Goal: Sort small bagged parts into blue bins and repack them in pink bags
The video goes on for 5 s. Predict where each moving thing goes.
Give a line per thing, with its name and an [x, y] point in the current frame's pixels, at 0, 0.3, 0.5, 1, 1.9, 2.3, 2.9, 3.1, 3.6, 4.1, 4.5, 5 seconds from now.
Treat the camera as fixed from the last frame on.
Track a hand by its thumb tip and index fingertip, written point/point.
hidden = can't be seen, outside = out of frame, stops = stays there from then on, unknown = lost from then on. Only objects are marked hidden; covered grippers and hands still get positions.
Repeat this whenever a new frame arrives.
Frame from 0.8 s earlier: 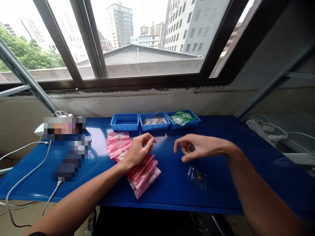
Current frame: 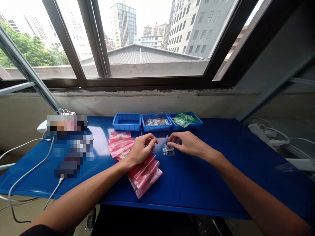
small clear bag of parts: [169, 148] [159, 144] [157, 140] [157, 138] [157, 138] [158, 140] [158, 136] [157, 122] hidden hidden hidden hidden
pink bag of parts: [146, 172] [146, 172] [146, 172] [146, 172] [146, 172] [146, 172] [146, 172] [146, 172] [146, 172] [153, 169] [161, 138] [160, 137]
left hand: [157, 140]/[158, 145] [155, 137]/[156, 140] [157, 139]/[156, 141] [157, 137]/[155, 142] [156, 138]/[156, 139] [157, 137]/[154, 143] [153, 133]/[153, 140] [151, 132]/[152, 136] [152, 131]/[153, 137] [156, 135]/[155, 142] [148, 127]/[150, 143] [152, 131]/[150, 138]
right hand: [166, 145]/[169, 144] [162, 149]/[166, 148] [156, 141]/[158, 141] [159, 139]/[156, 141] [162, 139]/[158, 134] [160, 138]/[157, 142] [160, 135]/[160, 139] [168, 124]/[164, 125] [155, 160]/[149, 160] [161, 159]/[162, 159] [169, 131]/[170, 133] [166, 132]/[164, 136]

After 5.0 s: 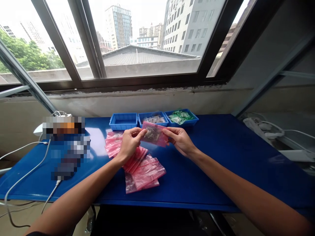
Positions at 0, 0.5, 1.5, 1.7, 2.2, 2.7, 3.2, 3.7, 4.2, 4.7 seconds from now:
pink bag of parts: [155, 134] [156, 133] [155, 129] [154, 133] [155, 128] [132, 114] [125, 116] [128, 120] stops
left hand: [148, 129]/[147, 136] [148, 129]/[145, 135] [144, 130]/[146, 131] [147, 129]/[143, 136] [145, 130]/[146, 130] [125, 106]/[124, 115] [128, 119]/[127, 120] [128, 121]/[129, 123] [127, 119]/[128, 118] [132, 124]/[128, 121]
right hand: [161, 130]/[160, 134] [162, 129]/[161, 132] [163, 129]/[161, 128] [163, 128]/[165, 138] [162, 130]/[161, 129] [164, 127]/[163, 140] [160, 177]/[148, 159] [156, 163]/[153, 163] [156, 161]/[147, 160] [156, 160]/[147, 159]

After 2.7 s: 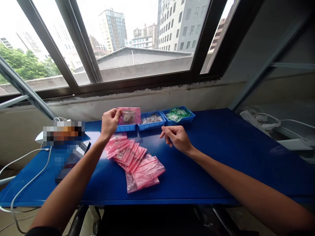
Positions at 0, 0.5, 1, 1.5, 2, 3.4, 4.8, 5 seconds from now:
pink bag of parts: [129, 116] [123, 118] [126, 122] [127, 122] [127, 121] hidden [124, 125] [124, 125]
pink bag of parts: [150, 170] [150, 170] [146, 168] [147, 167] [147, 167] [153, 137] stops
left hand: [122, 109]/[122, 117] [126, 121]/[126, 122] [126, 123]/[128, 125] [126, 121]/[127, 120] [131, 125]/[127, 123] [136, 120]/[136, 122] [147, 135]/[143, 141] [148, 136]/[144, 143]
right hand: [161, 127]/[161, 139] [160, 176]/[148, 159] [156, 162]/[152, 163] [156, 160]/[147, 160] [156, 160]/[147, 159] [158, 129]/[156, 137] [159, 129]/[158, 132] [162, 126]/[166, 137]

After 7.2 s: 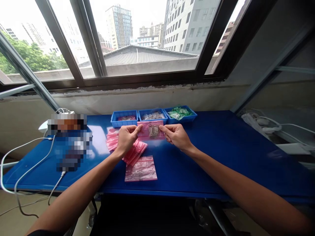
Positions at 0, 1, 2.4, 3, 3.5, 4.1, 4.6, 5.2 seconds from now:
pink bag of parts: [151, 130] [131, 107] [126, 117] stops
pink bag of parts: [141, 169] [141, 169] [156, 135] [152, 130] [151, 129] [152, 125] [152, 132] [152, 124]
left hand: [144, 125]/[138, 138] [123, 103]/[121, 114] [147, 126]/[151, 131] [146, 127]/[142, 133] [145, 127]/[143, 131] [140, 127]/[143, 125] [145, 127]/[141, 134] [139, 126]/[141, 126]
right hand: [158, 126]/[168, 138] [158, 130]/[161, 141] [160, 125]/[158, 132] [157, 127]/[158, 133] [158, 128]/[157, 131] [161, 128]/[158, 121] [159, 126]/[162, 136] [159, 128]/[156, 125]

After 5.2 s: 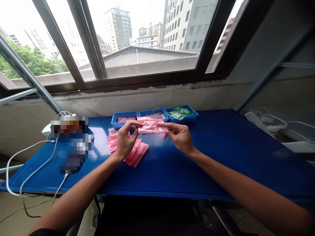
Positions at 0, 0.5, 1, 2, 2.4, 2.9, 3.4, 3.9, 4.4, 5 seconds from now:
pink bag of parts: [153, 125] [134, 116] [128, 118] stops
pink bag of parts: hidden [139, 154] [139, 154] [151, 141] [153, 135] [149, 129] [150, 129] [151, 131] stops
left hand: [140, 127]/[142, 127] [129, 111]/[126, 117] [124, 113]/[124, 110] [143, 128]/[145, 139] [151, 136]/[148, 138] [145, 129]/[143, 134] [144, 131]/[145, 131] [142, 131]/[145, 130] [144, 129]/[141, 136] [141, 124]/[136, 134]
right hand: [160, 129]/[157, 126] [161, 127]/[164, 140] [158, 132]/[161, 145] [158, 129]/[161, 133] [162, 124]/[162, 129] [157, 129]/[160, 134] [158, 130]/[157, 129] [158, 129]/[158, 129] [158, 128]/[159, 134] [159, 128]/[162, 139]

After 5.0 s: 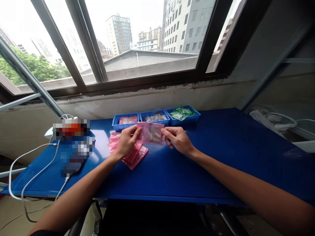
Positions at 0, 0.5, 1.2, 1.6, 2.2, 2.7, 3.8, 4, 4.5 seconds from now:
pink bag of parts: [151, 133] [126, 118] stops
pink bag of parts: hidden [122, 144] [122, 144] [122, 144] [122, 141] [148, 136] [153, 136] stops
left hand: [142, 125]/[137, 136] [123, 115]/[120, 117] unknown

